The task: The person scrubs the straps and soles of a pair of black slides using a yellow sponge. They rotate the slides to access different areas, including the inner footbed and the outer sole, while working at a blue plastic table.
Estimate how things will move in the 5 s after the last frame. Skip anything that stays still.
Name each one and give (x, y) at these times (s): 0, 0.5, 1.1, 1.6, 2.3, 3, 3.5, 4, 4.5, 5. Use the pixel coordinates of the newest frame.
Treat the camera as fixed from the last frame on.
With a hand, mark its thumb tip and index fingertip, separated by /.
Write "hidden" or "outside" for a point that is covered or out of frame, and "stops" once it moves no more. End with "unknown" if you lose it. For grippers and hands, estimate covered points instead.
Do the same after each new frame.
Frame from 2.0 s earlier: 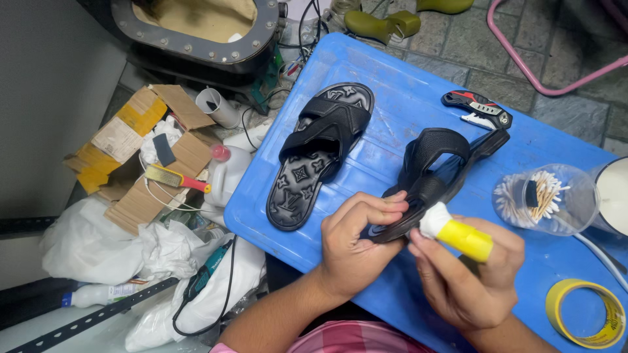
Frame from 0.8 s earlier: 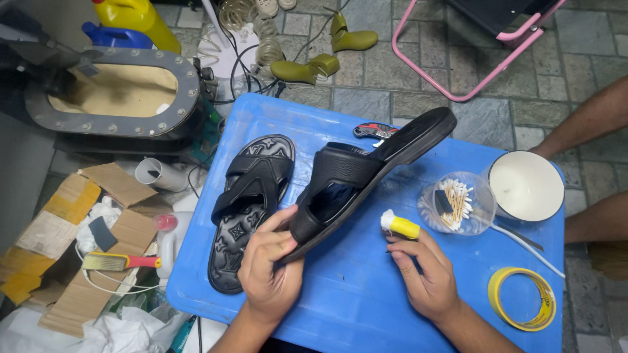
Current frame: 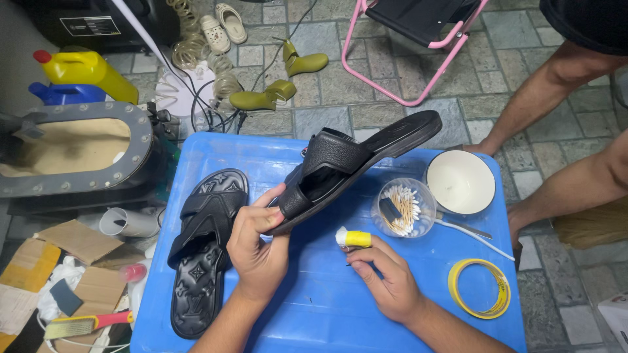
black cross-strap slide: (348, 169) (354, 182) (294, 220) (285, 244) (284, 245) (283, 244) (276, 243) (271, 245) (262, 245) (266, 242)
left hand: (291, 217)/(279, 220) (292, 228)/(274, 233) (257, 273)/(239, 274) (251, 297)/(236, 299) (250, 296)/(236, 296) (250, 298)/(233, 294) (247, 295)/(229, 291) (250, 299)/(231, 295) stops
right hand: (354, 265)/(349, 259) (355, 263)/(352, 257) (382, 262)/(389, 252) (330, 228)/(326, 211) (318, 226)/(307, 210) (309, 233)/(304, 210) (309, 256)/(301, 224) (297, 243)/(293, 227) (287, 267)/(264, 257) (271, 287)/(245, 278)

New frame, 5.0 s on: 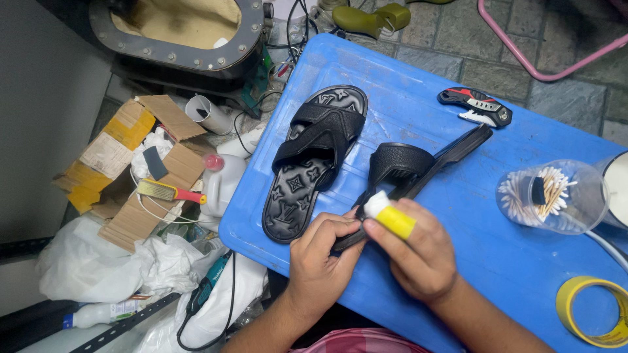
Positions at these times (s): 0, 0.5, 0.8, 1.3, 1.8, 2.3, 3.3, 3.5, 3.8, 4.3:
black cross-strap slide: (410, 179) (405, 186) (402, 184) (398, 180) (401, 179) (445, 194) (493, 221) (503, 204) (371, 287) (440, 230)
left hand: (368, 233)/(355, 225) (368, 234)/(351, 223) (367, 234)/(351, 223) (367, 236)/(349, 223) (368, 236)/(351, 215) (420, 255)/(425, 227) (542, 282)/outside (483, 233)/(491, 147) (457, 194)/(457, 141) (430, 292)/(414, 208)
right hand: (395, 229)/(380, 211) (412, 217)/(404, 200) (405, 216)/(393, 200) (404, 224)/(386, 207) (422, 199)/(414, 185) (448, 242)/(461, 232) (565, 241)/(585, 213) (512, 202)/(504, 177) (468, 202)/(466, 184) (471, 191)/(469, 177)

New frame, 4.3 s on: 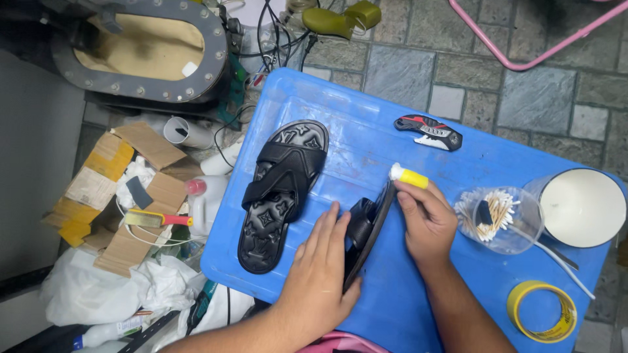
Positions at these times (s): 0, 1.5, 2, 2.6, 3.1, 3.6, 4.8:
black cross-strap slide: (365, 230) (342, 205) (340, 198) (347, 200) (352, 198) (354, 191) (374, 184)
left hand: (357, 282)/(342, 213) (314, 249)/(305, 227) (316, 246)/(309, 223) (318, 244)/(310, 219) (321, 243)/(313, 219) (325, 233)/(303, 208) (325, 241)/(323, 211)
right hand: (399, 197)/(398, 184) (369, 202)/(365, 193) (340, 228)/(331, 214) (366, 195)/(364, 185) (415, 163)/(408, 149) (401, 175)/(409, 158) (327, 247)/(319, 233)

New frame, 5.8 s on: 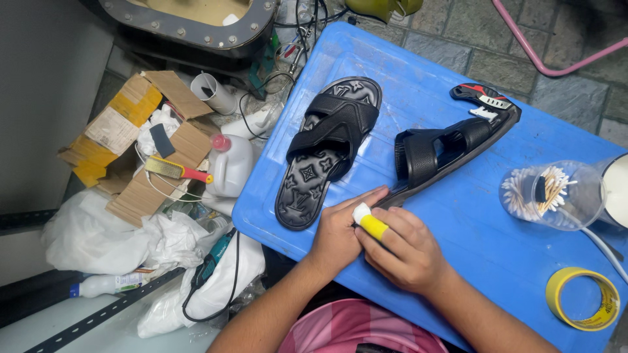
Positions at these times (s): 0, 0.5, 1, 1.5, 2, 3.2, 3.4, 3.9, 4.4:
black cross-strap slide: (440, 157) (440, 158) (448, 157) (446, 154) (419, 155) (377, 139) stops
black cross-strap slide: (329, 149) (329, 149) (329, 149) (329, 149) (329, 149) (377, 166) (416, 199) (414, 183) (430, 178)
small dark gray scrubbing pad: hidden hidden (465, 223) (460, 219) (448, 217) (432, 176) (477, 191) (501, 169) (493, 160)
left hand: (370, 215)/(383, 188) (379, 222)/(383, 187) (411, 204)/(409, 172) (417, 213)/(426, 190) (409, 216)/(422, 185) (357, 193)/(348, 151) (399, 211)/(396, 180) (402, 207)/(372, 169) (413, 222)/(432, 172)
right hand: (372, 239)/(366, 223) (396, 233)/(390, 218) (471, 226)/(479, 217) (466, 219)/(468, 203) (448, 225)/(456, 203) (426, 185)/(441, 158) (485, 196)/(496, 189) (494, 174)/(512, 164) (486, 174)/(501, 157)

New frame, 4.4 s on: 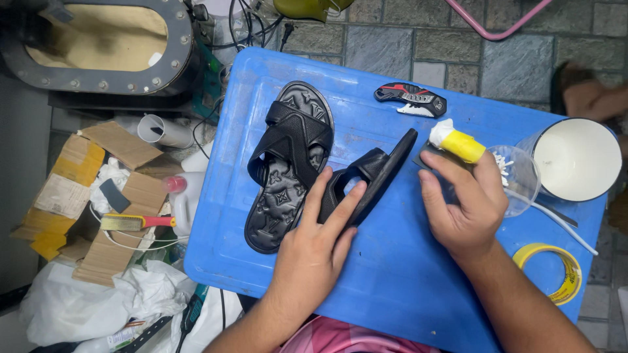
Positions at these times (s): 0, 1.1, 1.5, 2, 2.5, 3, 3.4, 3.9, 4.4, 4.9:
black cross-strap slide: (365, 186) (366, 190) (369, 189) (376, 203) (383, 198) (380, 199) (377, 199) (379, 195) (380, 192) (384, 198)
small dark gray scrubbing pad: (425, 157) hidden hidden (412, 216) (398, 221) (397, 218) (393, 214) (396, 217) (400, 204) (388, 226)
left hand: (356, 234)/(361, 184) (353, 236)/(362, 194) (354, 236)/(363, 194) (379, 247)/(370, 186) (378, 246)/(379, 184) (379, 237)/(388, 177) (378, 232)/(383, 173) (379, 230)/(384, 171) (378, 228)/(385, 171) (380, 233)/(380, 169)
right hand: (422, 172)/(430, 154) (391, 209)/(383, 193) (393, 213)/(387, 196) (419, 216)/(415, 210) (399, 221)/(403, 224) (390, 217)/(401, 213) (386, 218)/(399, 220) (385, 215)/(398, 218) (387, 211)/(403, 213) (384, 219)/(402, 222)

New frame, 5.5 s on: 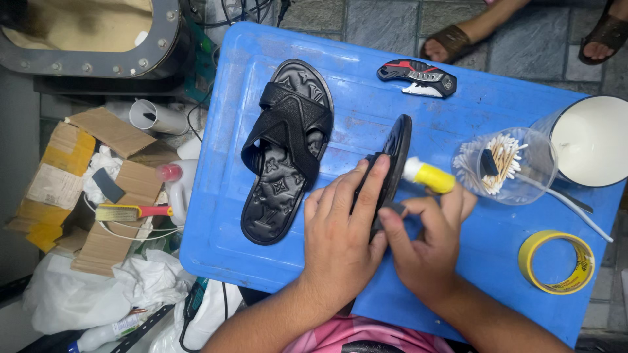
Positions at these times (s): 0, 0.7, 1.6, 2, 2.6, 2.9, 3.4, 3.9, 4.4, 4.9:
small dark gray scrubbing pad: (391, 212) (390, 216) (398, 209) (393, 215) (393, 214) (393, 214) (412, 183) (391, 214) (412, 191) (397, 209)
right hand: (385, 208)/(403, 209) (385, 209)/(402, 212) (388, 210)/(409, 218) (391, 206)/(412, 215) (393, 202)/(414, 212) (400, 206)/(419, 213) (407, 184)/(419, 189) (389, 207)/(404, 209) (396, 195)/(413, 205) (394, 197)/(414, 204)

